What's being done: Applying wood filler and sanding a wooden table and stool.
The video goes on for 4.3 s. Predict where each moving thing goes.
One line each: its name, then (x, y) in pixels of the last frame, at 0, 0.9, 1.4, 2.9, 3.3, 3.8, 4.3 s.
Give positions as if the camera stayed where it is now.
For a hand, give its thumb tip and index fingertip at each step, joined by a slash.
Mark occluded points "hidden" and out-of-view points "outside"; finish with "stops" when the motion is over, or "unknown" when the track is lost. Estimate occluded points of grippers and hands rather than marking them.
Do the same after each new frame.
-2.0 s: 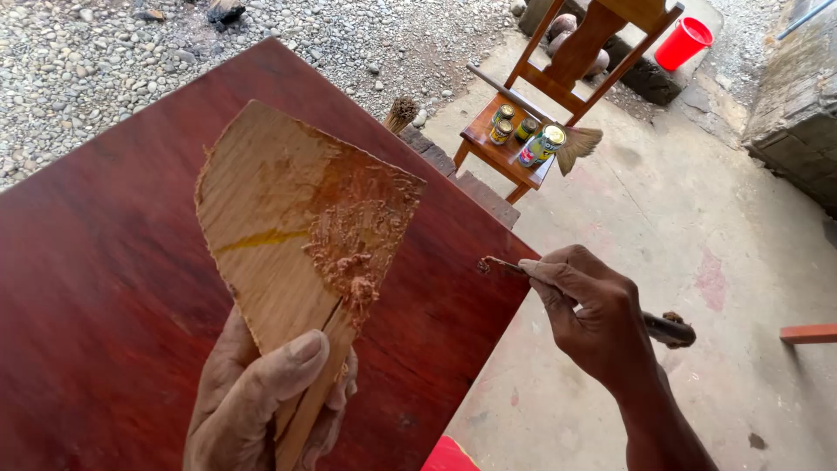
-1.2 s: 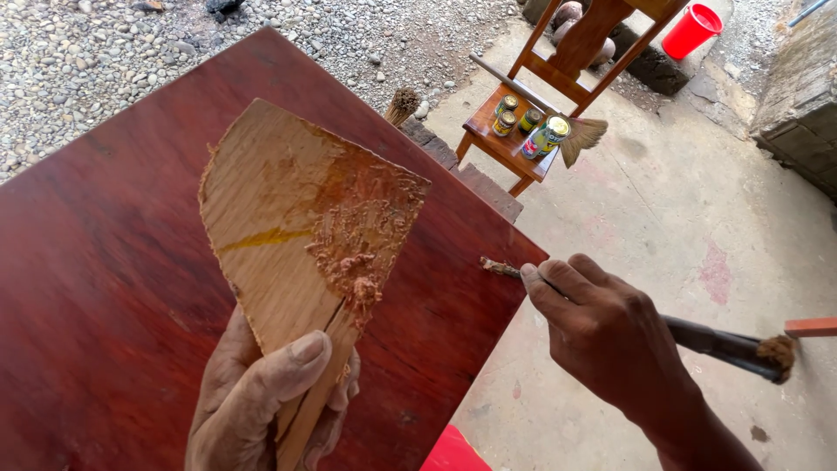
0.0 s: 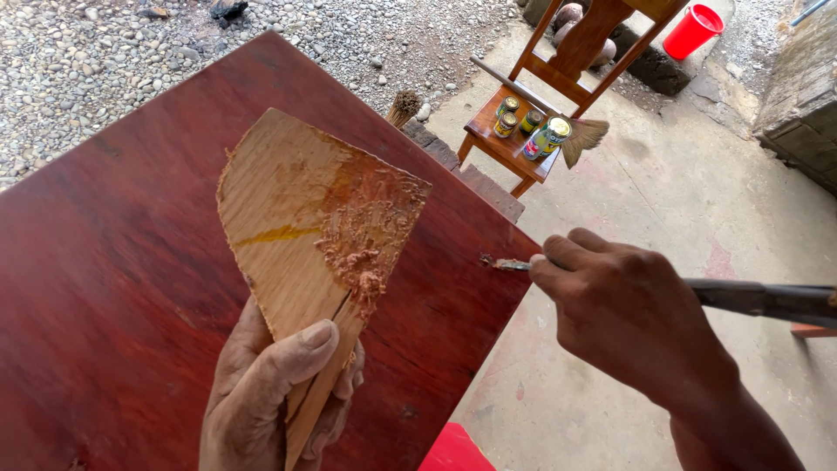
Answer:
wedge-shaped wooden palette with filler: (318, 238) (338, 251) (370, 278) (334, 265) (72, 255) outside outside
narrow metal chisel with dark handle: (660, 288) (615, 316) (525, 378) (584, 376) (599, 346) (389, 382) (179, 364)
left hand: (319, 324)/(313, 280) (329, 333)/(352, 287) (344, 342)/(376, 330) (342, 365)/(331, 285) (49, 399)/(176, 308) outside outside
right hand: (572, 285)/(554, 285) (558, 292)/(557, 277) (462, 354)/(467, 348) (538, 353)/(531, 331) (573, 339)/(563, 318) (365, 371)/(344, 355) (133, 382)/(129, 372)

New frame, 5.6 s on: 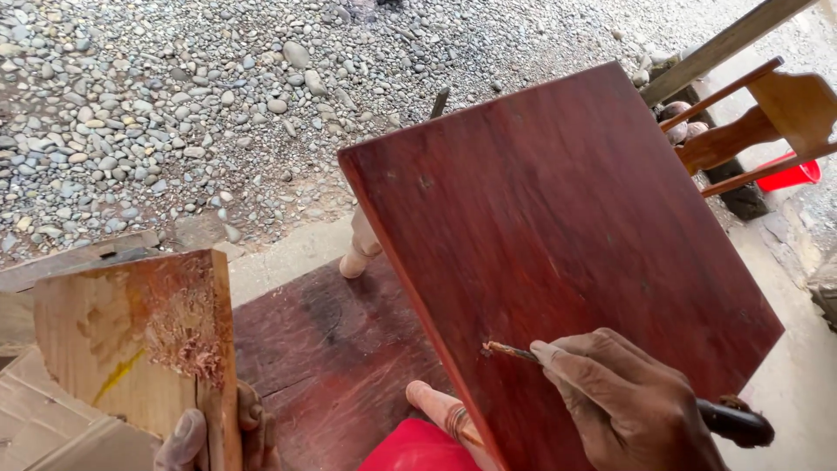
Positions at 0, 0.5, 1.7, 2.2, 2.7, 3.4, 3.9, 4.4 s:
wedge-shaped wooden palette with filler: (150, 347) (144, 345) (152, 337) (155, 343) (183, 341) (365, 307) (338, 310) (351, 314)
narrow metal chisel with dark handle: (628, 390) (619, 413) (641, 413) (641, 406) (644, 405) (558, 375) (582, 372) (562, 363)
left hand: (190, 415)/(240, 387) (182, 414)/(240, 408) (184, 408)/(210, 352) (185, 414)/(224, 364) (214, 409)/(225, 355) (362, 409)/(375, 338) (357, 415)/(335, 304) (380, 418)/(331, 305)
right hand: (552, 373)/(542, 346) (545, 385)/(532, 354) (558, 391)/(539, 359) (556, 381)/(543, 353) (559, 387)/(548, 364) (475, 377)/(478, 364) (506, 362)/(508, 350) (493, 352)/(485, 331)

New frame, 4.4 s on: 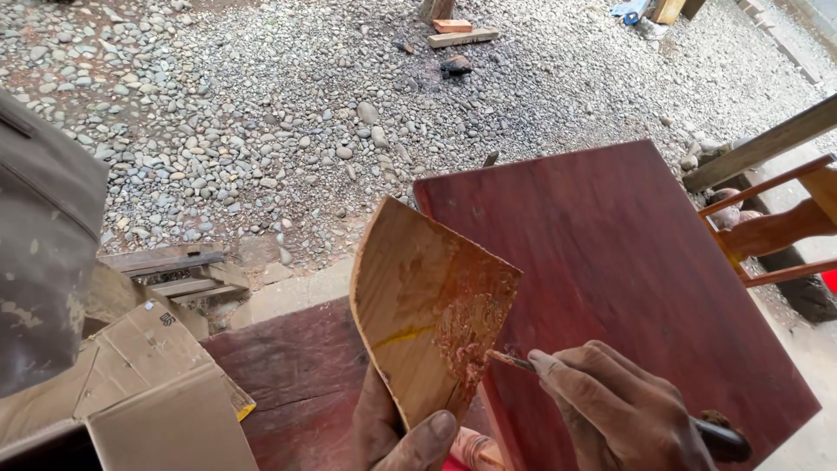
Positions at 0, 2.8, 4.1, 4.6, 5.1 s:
wedge-shaped wooden palette with filler: (426, 321) (305, 346) (378, 308) (376, 309) (354, 319)
narrow metal chisel with dark handle: (615, 402) (637, 292) (571, 357) (569, 345) (585, 269)
left hand: (444, 414)/(406, 311) (319, 411)/(302, 360) (375, 389)/(378, 323) (397, 390)/(363, 306) (377, 395)/(345, 320)
right hand: (548, 380)/(543, 359) (551, 265)/(530, 250) (498, 354)/(477, 332) (509, 342)/(478, 308) (526, 258)/(517, 250)

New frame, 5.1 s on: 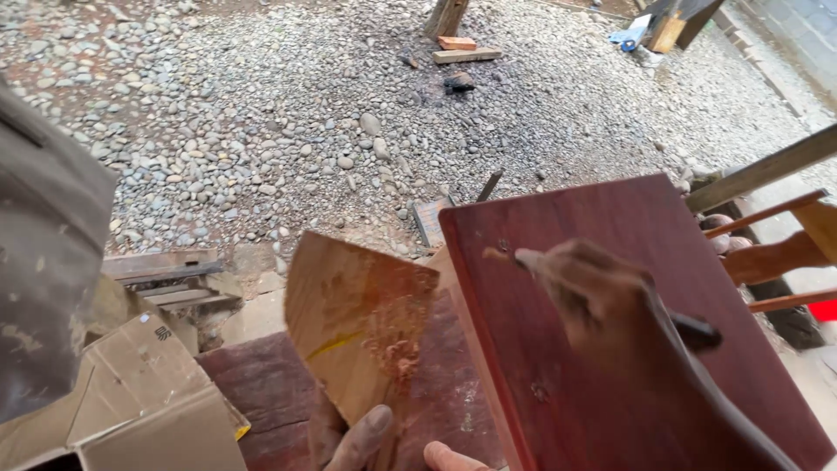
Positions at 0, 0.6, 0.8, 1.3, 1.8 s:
wedge-shaped wooden palette with filler: (362, 335) (334, 340) (333, 336) (325, 338) (352, 339)
narrow metal chisel with dark handle: (602, 294) (585, 265) (592, 272) (617, 273) (629, 302)
left hand: (385, 418)/(352, 335) (356, 412)/(324, 356) (353, 410)/(325, 351) (348, 412)/(317, 357) (367, 415)/(341, 358)
right hand: (541, 279)/(532, 271) (526, 250)/(511, 229) (526, 259)/(511, 239) (537, 252)/(525, 245) (546, 283)/(532, 274)

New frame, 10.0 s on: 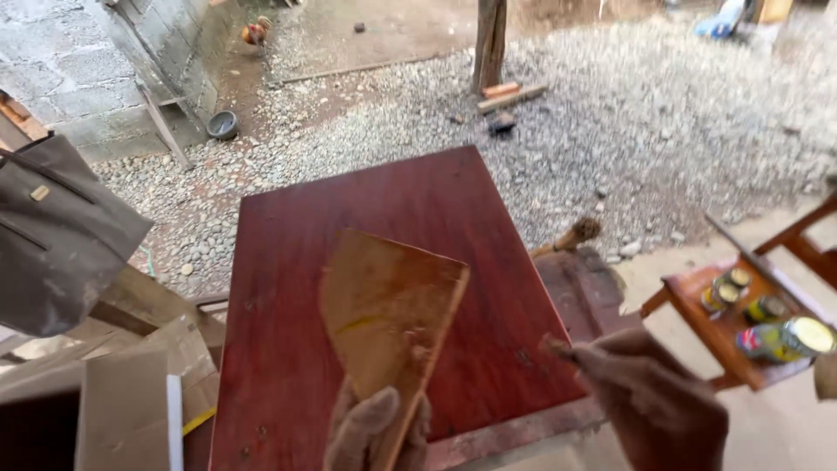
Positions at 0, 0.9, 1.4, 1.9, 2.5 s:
wedge-shaped wooden palette with filler: (390, 324) (408, 282) (392, 300) (394, 298) (385, 294)
narrow metal chisel with dark handle: (608, 377) (538, 247) (545, 241) (539, 235) (529, 245)
left hand: (397, 367)/(406, 359) (462, 331)/(400, 296) (450, 347)/(380, 311) (448, 349)/(385, 305) (436, 344)/(380, 317)
right hand: (583, 366)/(583, 344) (513, 248)/(497, 242) (503, 259)/(481, 248) (498, 272)/(474, 256) (492, 281)/(471, 268)

